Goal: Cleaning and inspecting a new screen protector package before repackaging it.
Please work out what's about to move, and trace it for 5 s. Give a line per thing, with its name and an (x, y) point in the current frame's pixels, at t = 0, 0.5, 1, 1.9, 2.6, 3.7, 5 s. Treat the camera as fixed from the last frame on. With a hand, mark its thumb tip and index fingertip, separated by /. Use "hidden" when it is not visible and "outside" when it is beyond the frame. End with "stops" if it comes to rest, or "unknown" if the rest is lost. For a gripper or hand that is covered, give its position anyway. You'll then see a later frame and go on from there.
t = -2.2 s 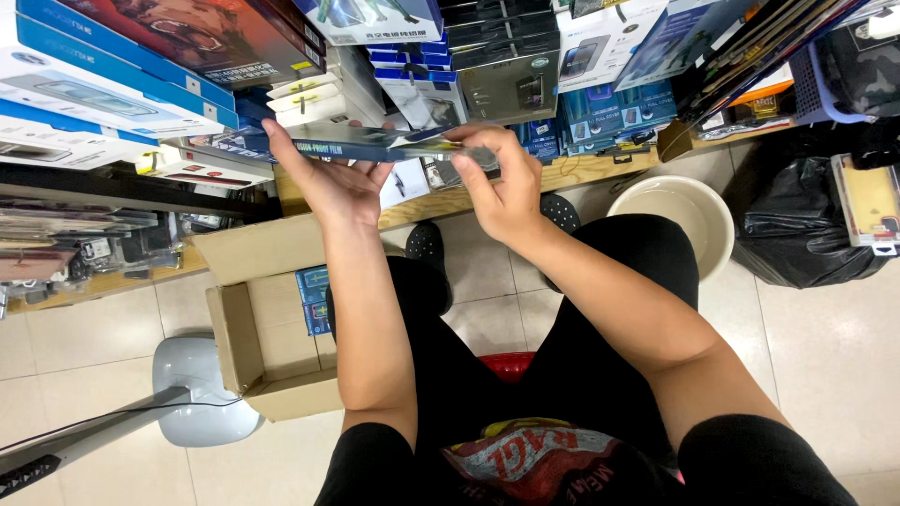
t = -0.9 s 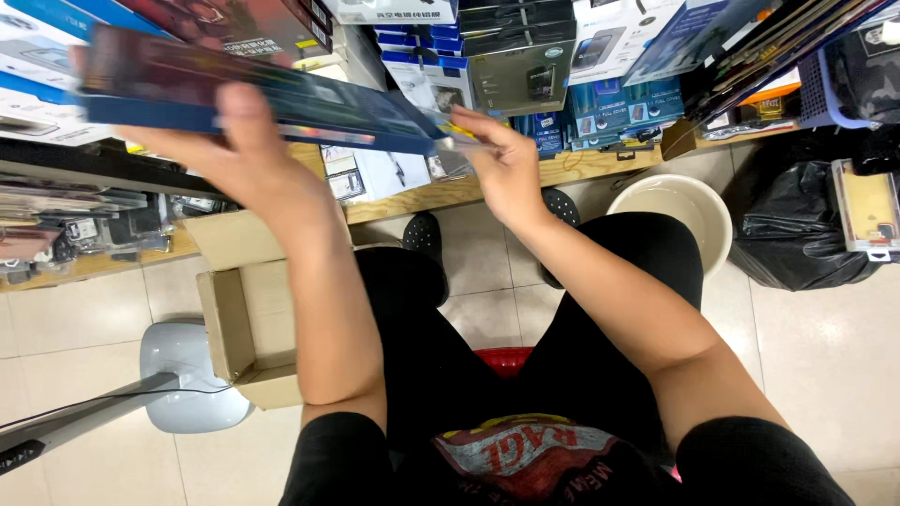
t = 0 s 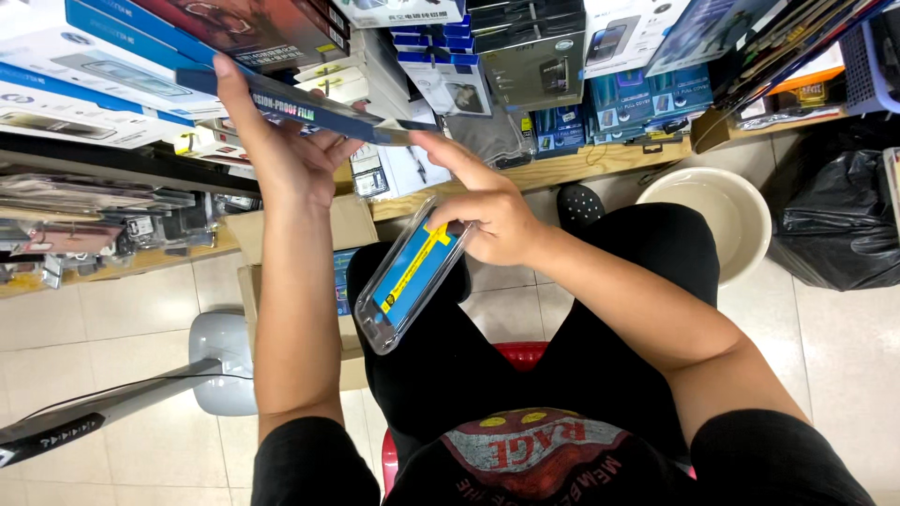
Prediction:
dark blue screen protector box: (288, 107) (344, 125) (318, 132) (190, 189) (378, 319) (368, 353) (368, 353)
screen protector in clear applicator tray: (413, 274) (415, 269) (420, 249) (495, 143) (494, 89) (557, 312) (465, 428)
clear plastic sleeve with white label: hidden hidden hidden (433, 98) (429, 126) (500, 379) (544, 465)
left hand: (226, 78)/(275, 59) (277, 100)/(321, 85) (239, 109)/(286, 96) (139, 178)/(107, 194) (429, 306)/(350, 265) (516, 341)/(498, 304) (406, 429)/(513, 406)
right hand: (441, 209)/(428, 231) (456, 216)/(426, 223) (453, 202)/(440, 213) (518, 127)/(514, 130) (514, 139)/(528, 145) (622, 312)/(615, 319) (574, 310)/(541, 305)

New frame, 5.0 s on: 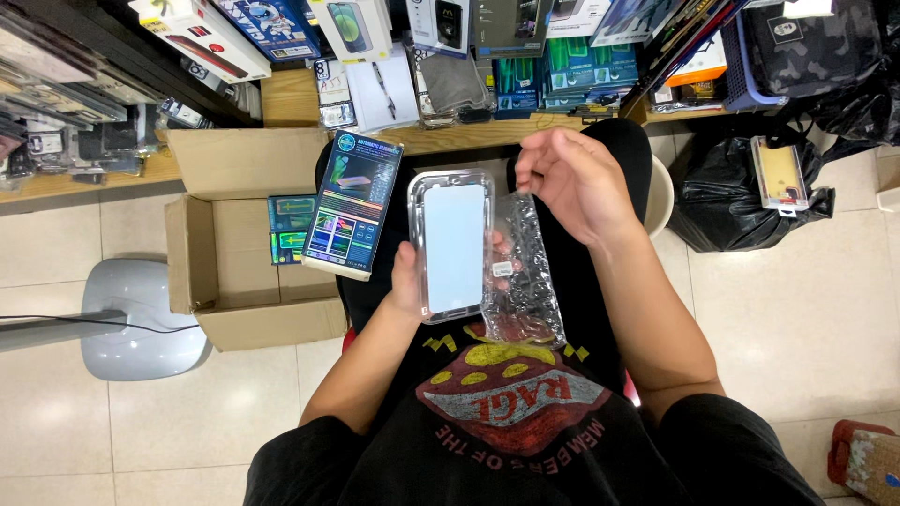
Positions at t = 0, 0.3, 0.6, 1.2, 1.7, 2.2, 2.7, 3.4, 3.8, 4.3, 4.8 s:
screen protector in clear applicator tray: (451, 246) (427, 237) (444, 229) (530, 213) (521, 207) (514, 209) (519, 209) (507, 207) (496, 225) (502, 214) (516, 200)
clear plastic sleeve with white label: (522, 273) (503, 256) (470, 218) (438, 218) (437, 253) (462, 287) (475, 285) (428, 181) (441, 114) (437, 128) (431, 173)
left hand: (398, 240)/(494, 232) (369, 243)/(473, 222) (439, 265)/(453, 207) (481, 280)/(443, 208) (433, 242)/(426, 228) (439, 274)/(454, 244) (453, 271)/(459, 242) (443, 225)/(435, 190) (497, 192)/(425, 121) (500, 209)/(424, 148) (507, 257)/(440, 181)
right hand: (554, 137)/(523, 142) (525, 140)/(510, 137) (521, 179)/(529, 154) (589, 191)/(498, 139) (593, 160)/(486, 145) (589, 159)/(470, 143) (596, 167)/(479, 145) (572, 160)/(469, 151) (562, 184)/(474, 173) (560, 177)/(471, 155) (590, 156)/(489, 138)

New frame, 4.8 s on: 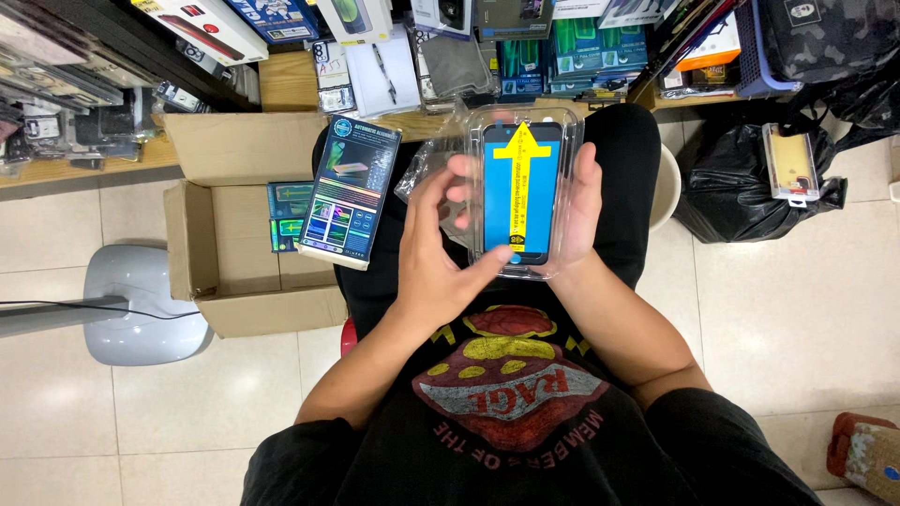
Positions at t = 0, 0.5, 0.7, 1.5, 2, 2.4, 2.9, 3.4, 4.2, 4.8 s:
screen protector in clear applicator tray: (522, 191) (494, 206) (475, 201) (462, 203) (440, 179) (422, 168) (464, 192) (477, 188) (551, 166) (555, 169)
clear plastic sleeve with white label: (433, 162) (483, 286) (475, 281) (467, 277) (458, 270) (447, 262) (437, 235) (437, 199) (436, 227) (444, 237)
left hand: (511, 250)/(442, 170) (456, 207)/(473, 211) (444, 206)/(457, 226) (426, 208)/(446, 220) (407, 184)/(420, 216) (393, 177)/(417, 195) (440, 207)/(459, 216) (459, 222)/(472, 226) (429, 212)/(387, 158) (433, 211)/(432, 206)
right hand: (600, 145)/(494, 125) (570, 166)/(494, 117) (565, 172)/(539, 101) (477, 225)/(474, 143) (460, 281)/(436, 212) (458, 298)/(435, 248) (475, 206)/(504, 146) (458, 244)/(504, 138) (606, 199)/(524, 122) (608, 201)/(526, 118)

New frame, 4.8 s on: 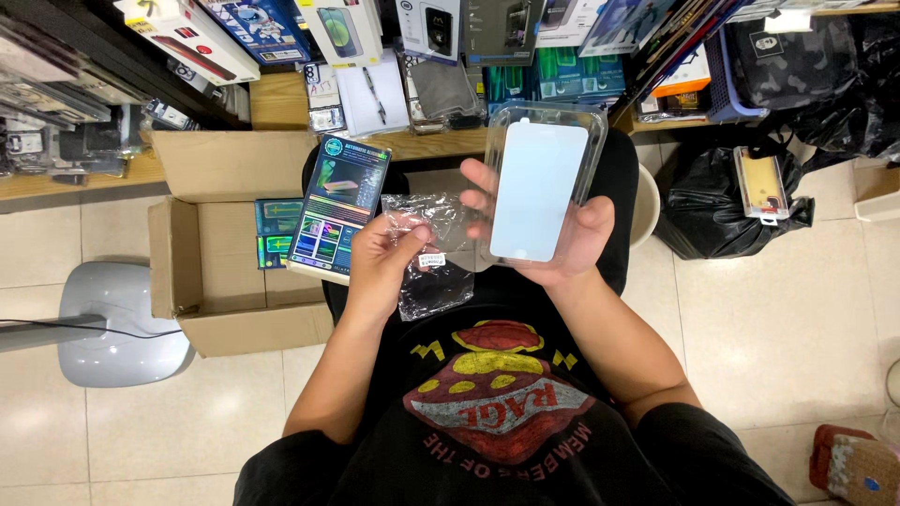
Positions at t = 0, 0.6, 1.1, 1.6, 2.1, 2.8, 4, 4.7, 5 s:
dark blue screen protector box: (337, 208) (337, 208) (337, 208) (337, 208) (337, 208) (339, 198) (329, 170) (367, 187) (370, 180)
screen protector in clear applicator tray: (540, 188) (535, 157) (505, 160) (467, 235) (453, 252) (473, 243) (420, 280) (414, 252) (404, 262)
clear plastic sleeve with white label: (433, 253) (454, 266) (474, 289) (466, 257) (451, 249) (473, 240) (420, 280) (414, 252) (404, 262)
left hand: (423, 228)/(421, 223) (456, 266)/(449, 250) (479, 268)/(475, 256) (464, 231)/(463, 224) (450, 213)/(449, 211) (378, 245)/(324, 185) (350, 164)/(316, 168) (306, 172)/(374, 169) (319, 172)/(371, 167)
right hand: (590, 219)/(511, 140) (617, 154)/(494, 115) (546, 170)/(454, 125) (497, 178)/(471, 147) (463, 212)/(460, 193) (494, 202)/(500, 186) (420, 264)/(413, 253) (430, 258)/(420, 253) (420, 266)/(409, 263)

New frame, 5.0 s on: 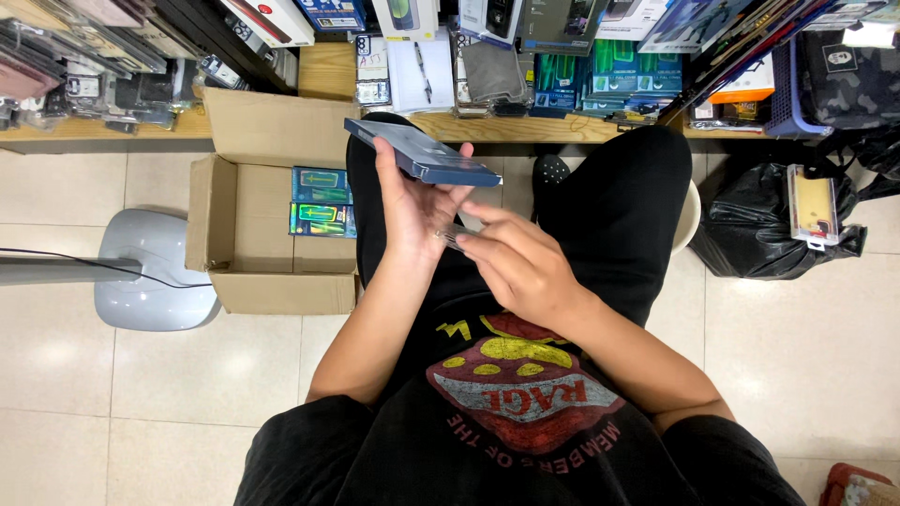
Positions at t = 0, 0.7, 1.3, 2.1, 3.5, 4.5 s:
screen protector in clear applicator tray: (451, 238) (447, 232) (493, 236) (504, 236) (525, 207) (508, 188)
clear plastic sleeve with white label: (451, 238) (447, 232) (491, 236) (501, 236) (521, 207) (505, 188)
left hand: (374, 139)/(420, 142) (428, 155)/(387, 153) (362, 142)/(399, 147) (387, 142)/(413, 149) (395, 140)/(425, 149) (396, 140)/(427, 161)
right hand: (467, 243)/(457, 239) (469, 238)/(454, 232) (510, 227)/(508, 217) (536, 300)/(530, 293) (570, 239)/(569, 256) (571, 218)/(577, 225)

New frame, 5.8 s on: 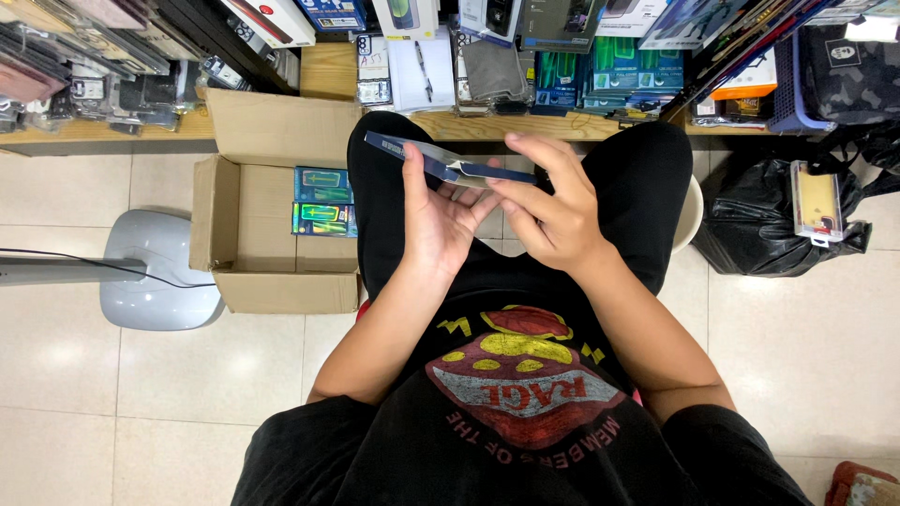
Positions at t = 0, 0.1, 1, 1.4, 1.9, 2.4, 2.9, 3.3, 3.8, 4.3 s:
dark blue screen protector box: (450, 162) (453, 162) (488, 260) (485, 265) (485, 269) (485, 275) (484, 276) (488, 268) (486, 280) (488, 277)
left hand: (410, 143)/(446, 154) (407, 145)/(443, 153) (460, 233)/(444, 219) (466, 234)/(456, 232) (472, 243)/(465, 228) (469, 253)/(470, 242) (454, 292)/(505, 237) (452, 308)/(526, 218) (456, 304)/(527, 236) (462, 294)/(496, 222)
right hand: (505, 189)/(484, 188) (496, 190)/(490, 179) (516, 224)/(537, 217) (518, 232)/(526, 223) (522, 245)/(523, 229) (531, 255)/(525, 242) (523, 257)/(525, 251) (527, 235)/(526, 213) (510, 248)/(512, 250) (514, 249)/(510, 252)

